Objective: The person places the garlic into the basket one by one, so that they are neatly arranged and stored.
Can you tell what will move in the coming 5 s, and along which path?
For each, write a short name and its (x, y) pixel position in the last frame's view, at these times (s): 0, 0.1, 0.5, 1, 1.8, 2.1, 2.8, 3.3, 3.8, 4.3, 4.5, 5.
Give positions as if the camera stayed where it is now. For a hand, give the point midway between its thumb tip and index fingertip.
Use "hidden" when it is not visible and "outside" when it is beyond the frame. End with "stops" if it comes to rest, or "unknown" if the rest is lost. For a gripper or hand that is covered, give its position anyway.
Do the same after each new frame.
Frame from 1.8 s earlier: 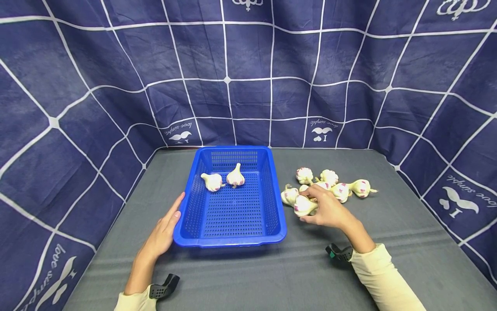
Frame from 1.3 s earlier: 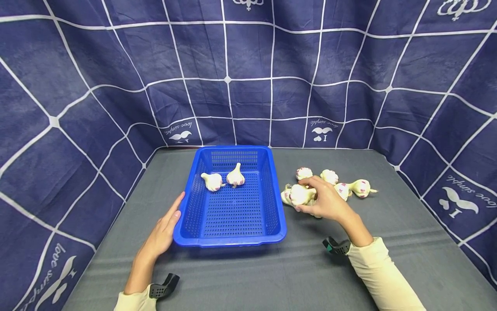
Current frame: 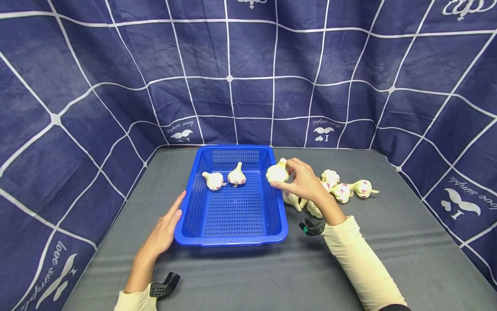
white garlic bulb: (276, 175) (274, 174) (265, 172) (258, 165) (253, 170) (251, 173) (251, 179) stops
right hand: (277, 181) (274, 180) (265, 177) (257, 170) (253, 174) (251, 175) (250, 181) (248, 179) (247, 177) (250, 169) (254, 164) (268, 160)

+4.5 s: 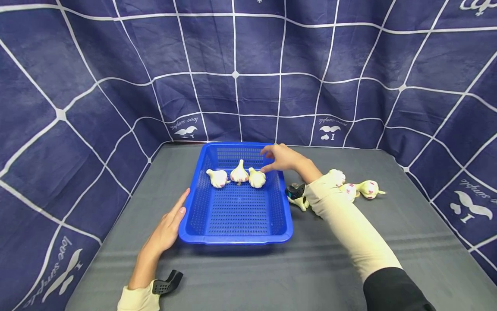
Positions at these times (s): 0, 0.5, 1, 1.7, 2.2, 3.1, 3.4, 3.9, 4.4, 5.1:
white garlic bulb: (297, 200) (297, 200) (297, 200) (297, 200) (298, 196) (299, 194) (302, 190) (306, 184) (308, 180) (305, 179)
right hand: (259, 163) (274, 159) (286, 166) (294, 184) (293, 191) (293, 196) (296, 193) (301, 184) stops

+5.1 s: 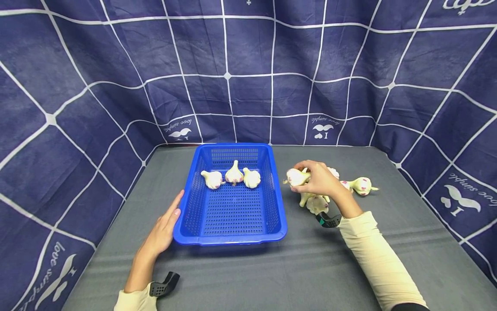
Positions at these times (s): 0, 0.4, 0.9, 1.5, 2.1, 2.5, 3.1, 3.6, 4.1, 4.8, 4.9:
white garlic bulb: (296, 177) (295, 177) (294, 176) (291, 172) (285, 170) (274, 167) (254, 168) (236, 173) (224, 175) (212, 190) (211, 191)
right hand: (292, 181) (292, 182) (291, 179) (286, 174) (280, 173) (268, 170) (248, 172) (231, 179) (217, 178) (208, 192) (209, 193)

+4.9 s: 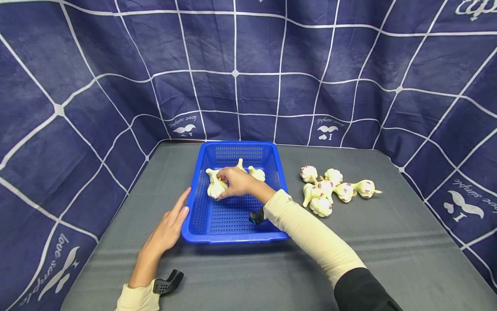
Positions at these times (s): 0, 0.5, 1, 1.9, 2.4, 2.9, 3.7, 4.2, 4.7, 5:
right hand: (214, 191) (217, 194) (215, 190) (220, 183) (238, 173) (259, 175) (297, 188) (314, 206) (320, 212) (321, 210)

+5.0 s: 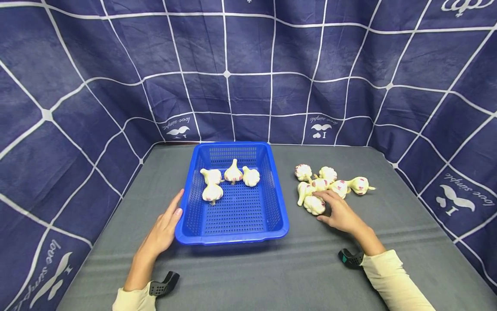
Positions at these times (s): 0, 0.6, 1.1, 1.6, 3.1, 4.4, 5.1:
white garlic bulb: (315, 205) (319, 207) (322, 204) (317, 201) (305, 194) (280, 185) (254, 176)
right hand: (315, 208) (319, 209) (320, 209) (312, 203) (300, 197) (277, 188) (251, 179)

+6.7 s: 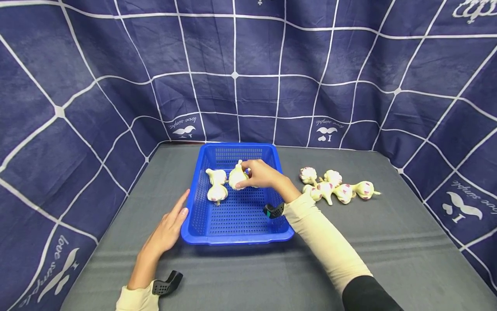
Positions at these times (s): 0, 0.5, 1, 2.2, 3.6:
white garlic bulb: (238, 179) (238, 188) (242, 192) (237, 190) (239, 188)
right hand: (235, 183) (238, 192) (240, 196) (236, 188) (243, 176)

